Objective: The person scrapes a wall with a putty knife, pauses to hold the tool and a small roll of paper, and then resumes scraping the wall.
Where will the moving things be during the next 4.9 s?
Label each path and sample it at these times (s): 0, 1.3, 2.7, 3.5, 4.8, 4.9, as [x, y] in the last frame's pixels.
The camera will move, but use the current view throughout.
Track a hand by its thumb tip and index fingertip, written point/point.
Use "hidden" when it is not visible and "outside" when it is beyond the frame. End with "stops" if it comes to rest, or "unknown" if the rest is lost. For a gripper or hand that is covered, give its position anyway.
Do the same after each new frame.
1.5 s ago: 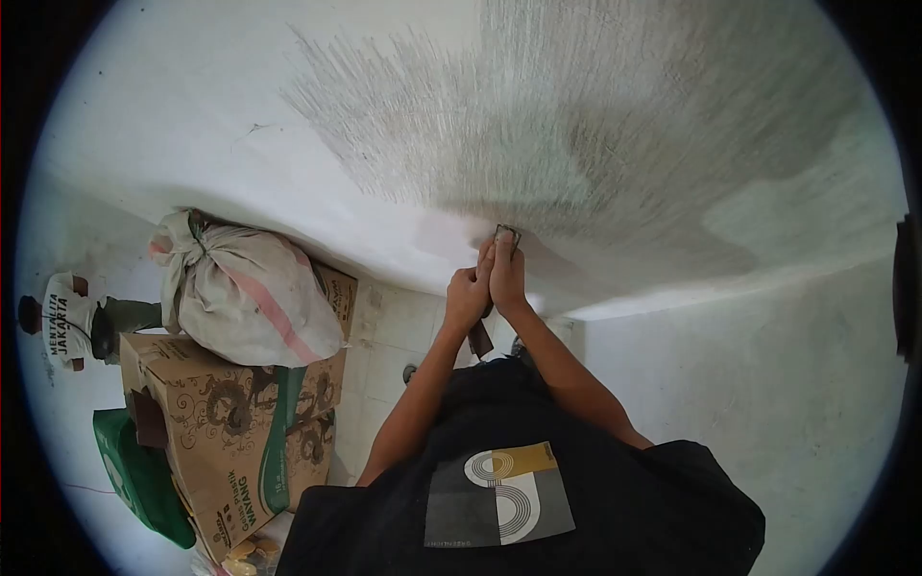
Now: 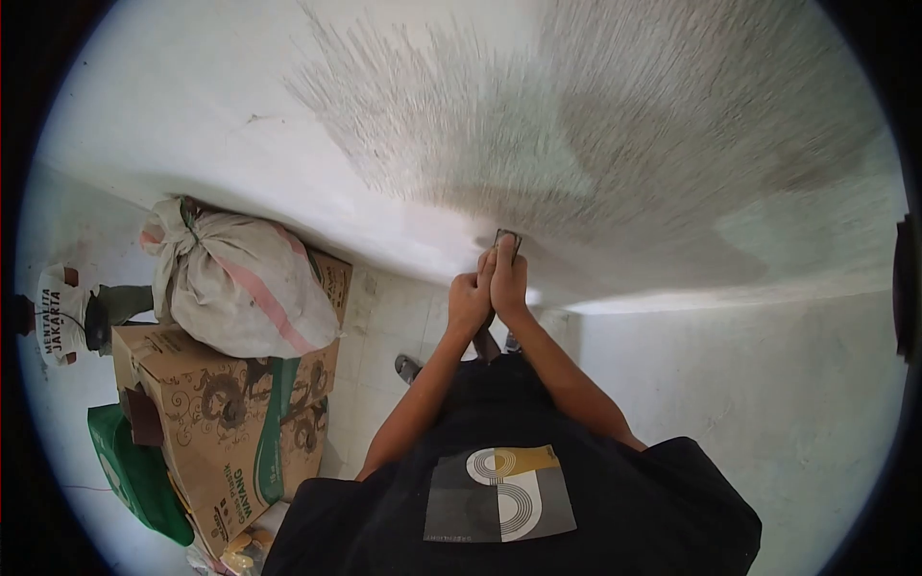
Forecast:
putty knife with rolled brown sandpaper: [496, 289] [491, 268] [480, 251] [479, 248] [480, 270] [477, 273]
left hand: [490, 263]/[486, 290] [485, 238]/[479, 267] [475, 218]/[474, 249] [472, 218]/[471, 250] [475, 240]/[475, 268] [472, 233]/[471, 264]
right hand: [509, 236]/[490, 271] [501, 213]/[482, 250] [485, 195]/[472, 230] [481, 196]/[471, 231] [486, 213]/[472, 251] [483, 216]/[470, 255]

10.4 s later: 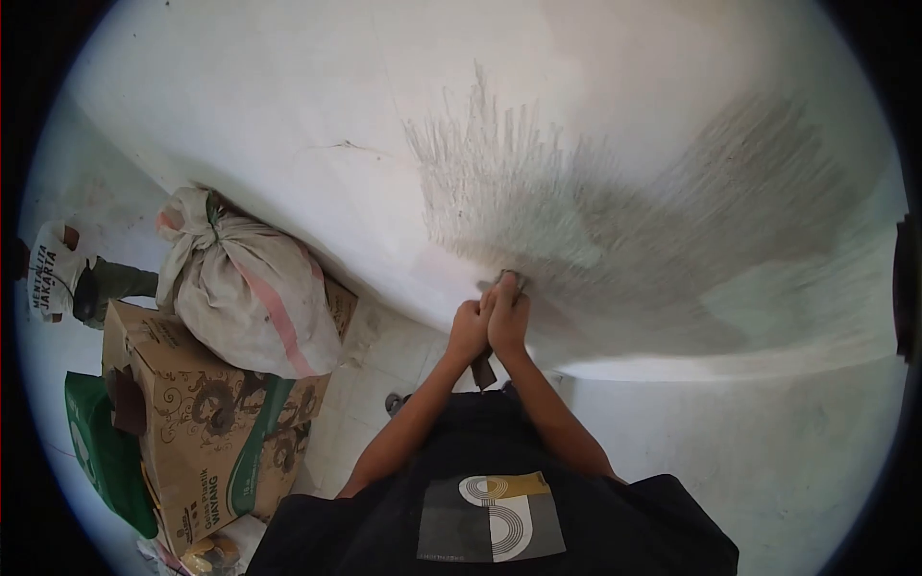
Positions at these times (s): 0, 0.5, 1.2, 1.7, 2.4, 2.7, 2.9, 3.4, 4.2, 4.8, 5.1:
putty knife with rolled brown sandpaper: [497, 325] [500, 324] [486, 325] [484, 326] [478, 321] [479, 322] [480, 319] [481, 317] [481, 310] [468, 303] [462, 311]
left hand: [496, 298]/[489, 322] [499, 293]/[489, 318] [483, 293]/[478, 320] [480, 293]/[476, 321] [478, 291]/[473, 318] [478, 288]/[473, 315] [481, 291]/[475, 318] [481, 289]/[477, 315] [479, 277]/[477, 306] [461, 270]/[463, 291] [457, 280]/[457, 305]
right hand: [509, 275]/[491, 310] [512, 276]/[494, 312] [494, 272]/[483, 310] [490, 270]/[482, 304] [483, 272]/[474, 304] [488, 268]/[477, 301] [486, 268]/[476, 302] [489, 266]/[481, 300] [491, 261]/[477, 295] [477, 246]/[462, 284] [472, 260]/[458, 297]

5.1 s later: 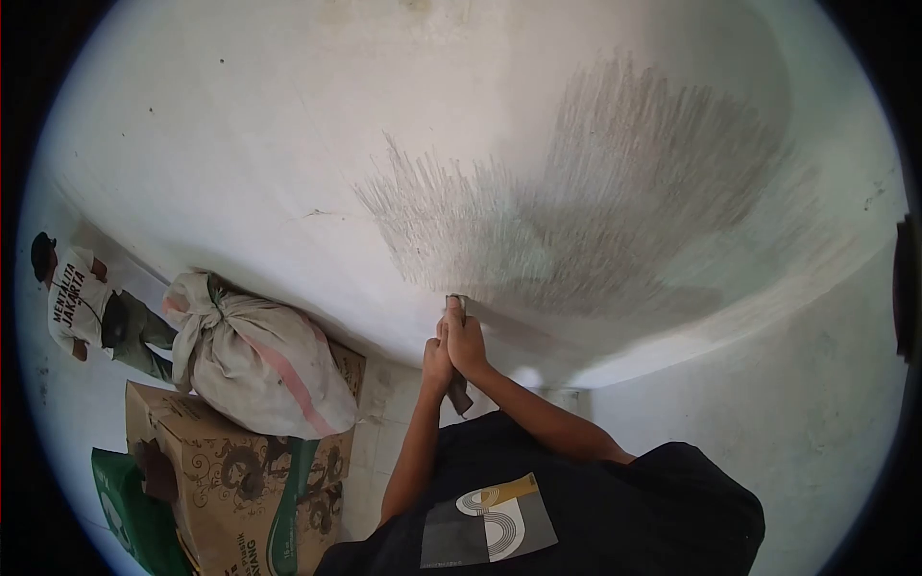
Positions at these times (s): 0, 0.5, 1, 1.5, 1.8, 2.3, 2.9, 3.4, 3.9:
putty knife with rolled brown sandpaper: [455, 348] [461, 339] [470, 326] [479, 330] [478, 330] [479, 332] [484, 334] [491, 335] [497, 331]
right hand: [453, 301]/[448, 337] [455, 291]/[450, 325] [463, 276]/[457, 311] [472, 281]/[469, 313] [471, 280]/[469, 313] [470, 282]/[470, 315] [475, 285]/[474, 315] stops

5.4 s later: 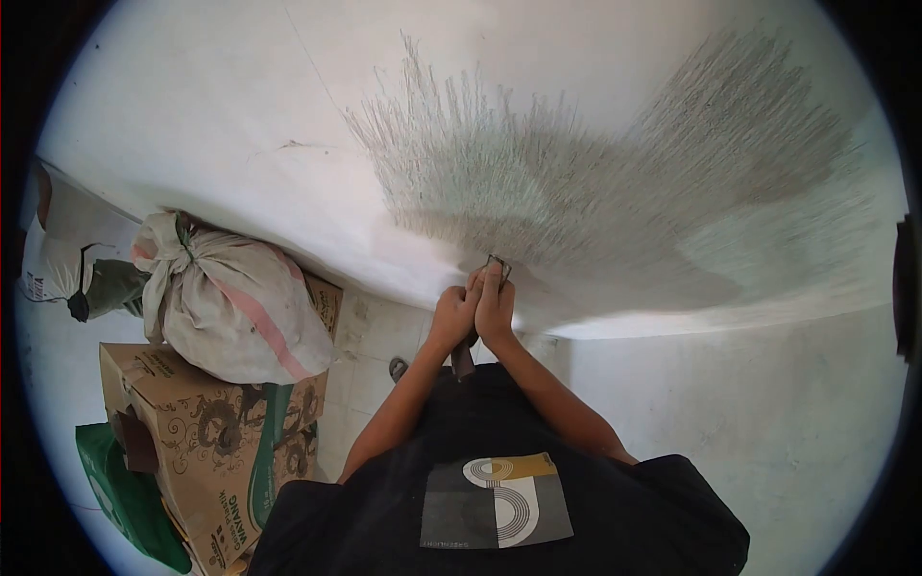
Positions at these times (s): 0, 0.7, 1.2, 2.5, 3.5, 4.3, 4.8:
putty knife with rolled brown sandpaper: [480, 314] [490, 312] [492, 311] [489, 316] [481, 289] [446, 267] [442, 270]
left hand: [481, 280]/[472, 308] [488, 276]/[476, 303] [488, 280]/[477, 306] [486, 283]/[475, 310] [478, 256]/[471, 281] [440, 238]/[440, 269] [439, 241]/[436, 268]
right hand: [497, 265]/[476, 289] [503, 260]/[483, 289] [506, 261]/[485, 290] [504, 265]/[482, 293] [489, 234]/[476, 265] [449, 215]/[443, 249] [447, 219]/[435, 249]

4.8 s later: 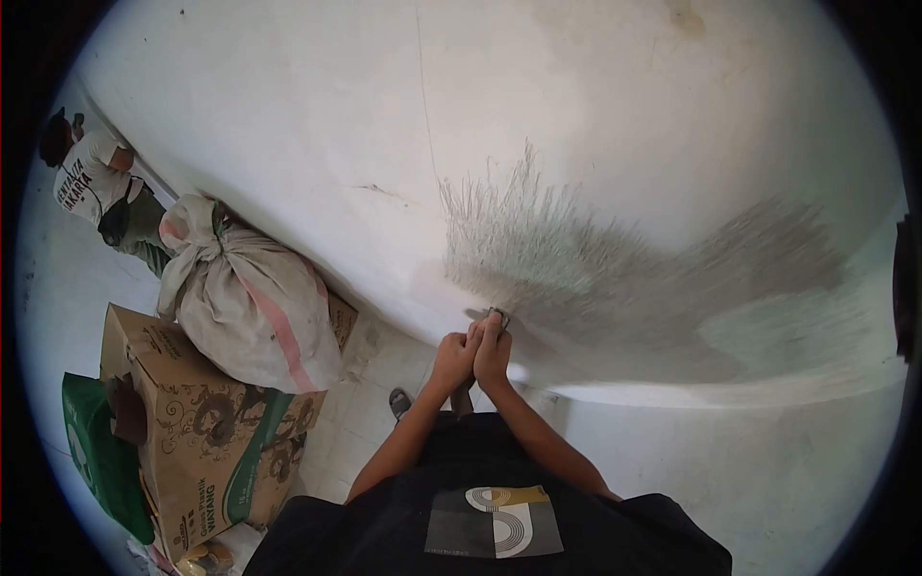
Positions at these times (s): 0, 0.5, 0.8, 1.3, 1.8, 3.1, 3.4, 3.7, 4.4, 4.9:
putty knife with rolled brown sandpaper: [478, 360] [478, 354] [479, 348] [483, 345] [481, 348] [465, 377] [468, 381] [470, 385] stops
left hand: [482, 329]/[472, 351] [482, 319]/[470, 342] [483, 317]/[469, 339] [482, 313]/[472, 336] [482, 315]/[471, 340] [471, 341]/[456, 363] [476, 347]/[463, 367] stops
right hand: [496, 314]/[477, 339] [494, 302]/[476, 330] [499, 301]/[478, 328] [498, 301]/[476, 328] [498, 301]/[475, 329] [492, 328]/[465, 355] [495, 336]/[465, 361] [495, 339]/[465, 362] [494, 340]/[464, 368] [495, 342]/[467, 369]

